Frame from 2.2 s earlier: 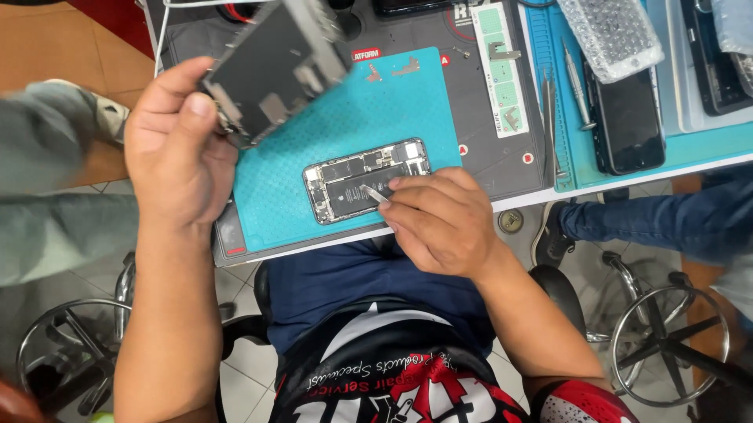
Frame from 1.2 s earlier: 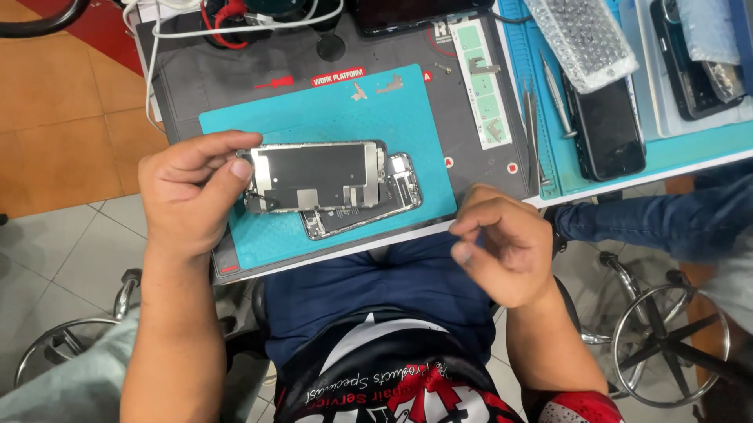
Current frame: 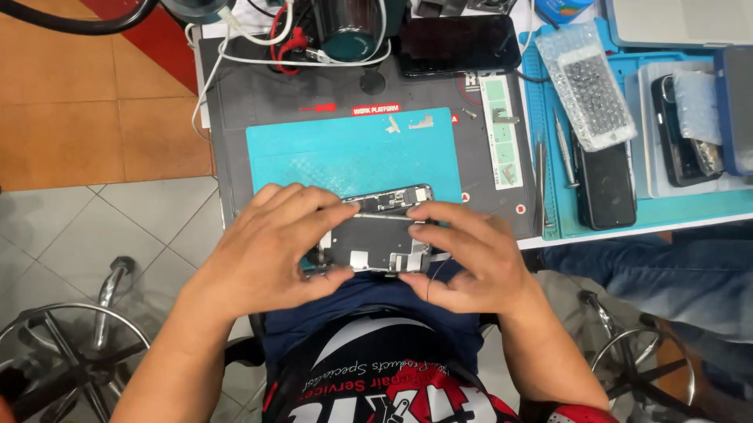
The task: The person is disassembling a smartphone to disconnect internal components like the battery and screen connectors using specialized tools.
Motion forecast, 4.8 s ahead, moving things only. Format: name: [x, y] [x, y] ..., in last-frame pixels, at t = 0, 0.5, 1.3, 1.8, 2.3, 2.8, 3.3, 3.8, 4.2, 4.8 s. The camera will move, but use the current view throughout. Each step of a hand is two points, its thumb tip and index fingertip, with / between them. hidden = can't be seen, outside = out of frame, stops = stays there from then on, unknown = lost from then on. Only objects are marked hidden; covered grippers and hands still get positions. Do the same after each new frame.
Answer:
black phone screen with metal backplate: [371, 243] [284, 128] [293, 99] stops
curved metal tweezers: [433, 275] [507, 252] hidden hidden hidden hidden hidden hidden [546, 250] [494, 196]
bubble wrap sleeve marked 8g: [586, 87] [586, 87] [582, 81] [413, 245] [372, 280] [425, 303] [516, 138] [594, 119] [588, 114] [588, 114]
white phone screen with red backing: [592, 94] [592, 94] [589, 88] [420, 250] [373, 281] [446, 297] [698, 242] [637, 231] [450, 269] [326, 175]
left hand: [350, 276]/[356, 211] [277, 169]/[268, 110] [267, 136]/[243, 86] [411, 328]/[390, 193] [377, 309]/[365, 233] [433, 345]/[416, 251] [476, 150]/[508, 104] [582, 140]/[591, 103] [452, 267]/[458, 253] [310, 179]/[285, 126]
right hand: [400, 273]/[416, 235] [472, 245]/[487, 202] [569, 114]/[620, 83] [445, 305]/[465, 238] [448, 297]/[425, 276] [488, 289]/[491, 297] outside/[731, 297] [700, 251]/[686, 281] [487, 258]/[492, 262] [503, 204]/[494, 191]

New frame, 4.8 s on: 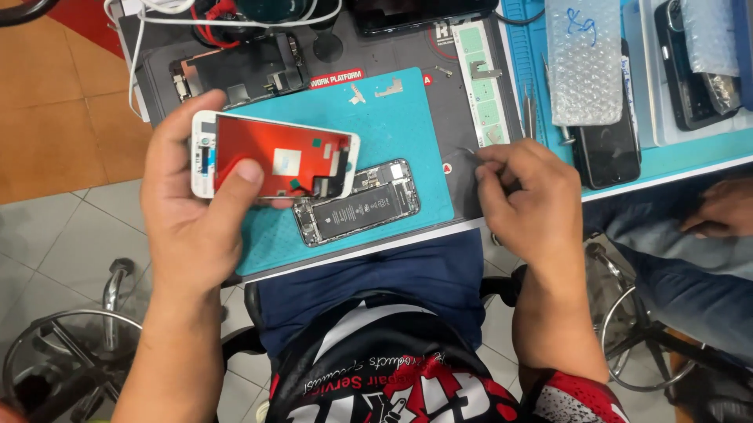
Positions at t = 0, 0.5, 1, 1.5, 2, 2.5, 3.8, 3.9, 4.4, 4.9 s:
curved metal tweezers: [478, 161] [464, 162] [447, 164] hidden hidden hidden hidden hidden hidden hidden
white phone screen with red backing: [275, 159] [332, 172] [339, 159] stops
left hand: [254, 165]/[216, 105] [305, 179]/[284, 161] [311, 175]/[309, 168] stops
right hand: [489, 169]/[477, 155] [406, 171]/[405, 133] [410, 150]/[413, 132] [380, 209]/[374, 193] [376, 208]/[368, 184] [373, 213]/[361, 186] [382, 207]/[373, 179] stops

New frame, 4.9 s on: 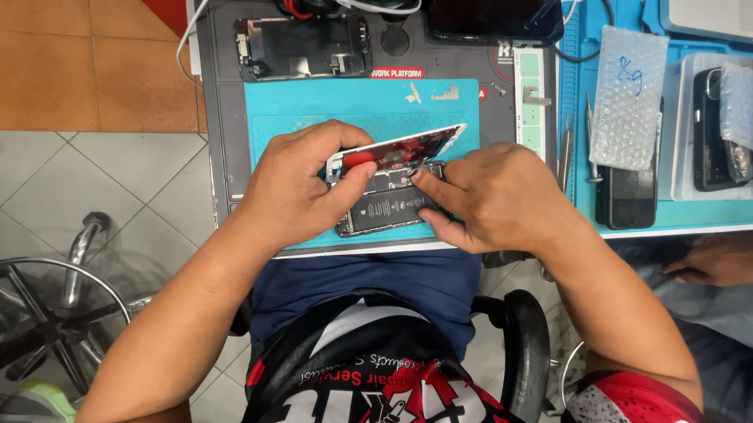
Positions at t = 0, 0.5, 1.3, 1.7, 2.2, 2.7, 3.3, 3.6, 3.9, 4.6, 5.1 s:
right hand: [423, 213]/[420, 177] [423, 215]/[416, 177] [426, 212]/[419, 177] [406, 187]/[409, 175] [427, 179]/[421, 175] [436, 187]/[412, 176] [439, 211]/[410, 175] [441, 216]/[409, 174] [433, 231]/[411, 177] [420, 227]/[414, 181] [419, 226]/[415, 180]

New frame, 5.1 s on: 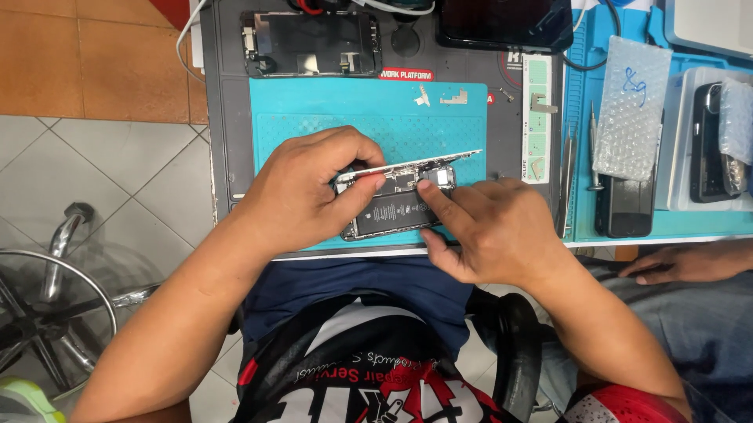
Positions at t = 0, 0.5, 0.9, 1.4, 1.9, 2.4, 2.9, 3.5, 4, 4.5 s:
right hand: [425, 230]/[423, 184] [424, 229]/[422, 184] [425, 229]/[421, 181] [422, 235]/[419, 183] [426, 228]/[428, 186] [423, 229]/[423, 185] [423, 230]/[420, 187] [426, 229]/[432, 191] [479, 227]/[432, 182] [480, 225]/[431, 182]

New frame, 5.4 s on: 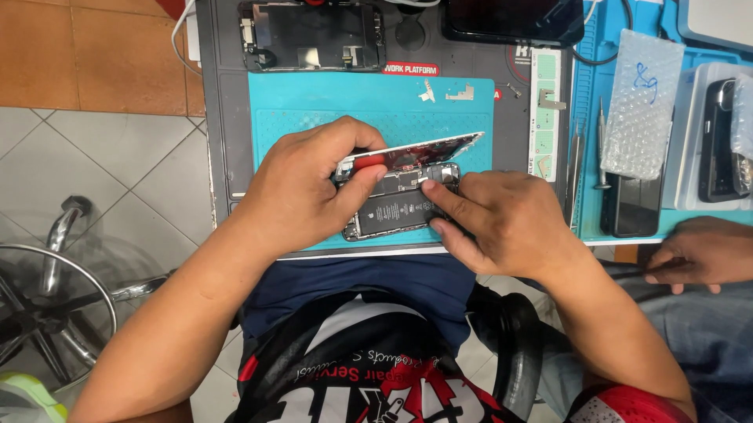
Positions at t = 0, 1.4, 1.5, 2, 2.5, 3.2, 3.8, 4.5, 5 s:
right hand: [436, 221]/[428, 187] [434, 216]/[426, 187] [433, 216]/[425, 186] [432, 217]/[425, 186] [433, 215]/[424, 185] [434, 215]/[428, 185] [436, 215]/[432, 179] [441, 214]/[444, 185] [438, 218]/[427, 186]

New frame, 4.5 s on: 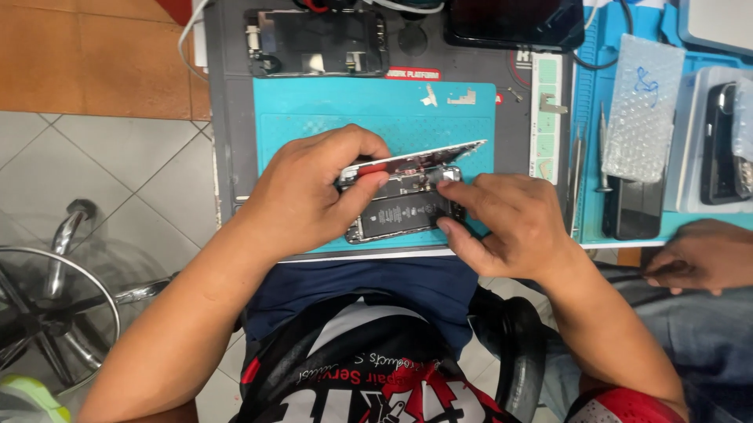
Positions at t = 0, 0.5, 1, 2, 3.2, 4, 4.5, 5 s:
right hand: [444, 217]/[447, 189] [441, 221]/[430, 189] [438, 223]/[430, 188] [485, 230]/[437, 182] [483, 230]/[437, 181] [486, 229]/[440, 182] [438, 198]/[436, 189] [441, 189]/[436, 182]

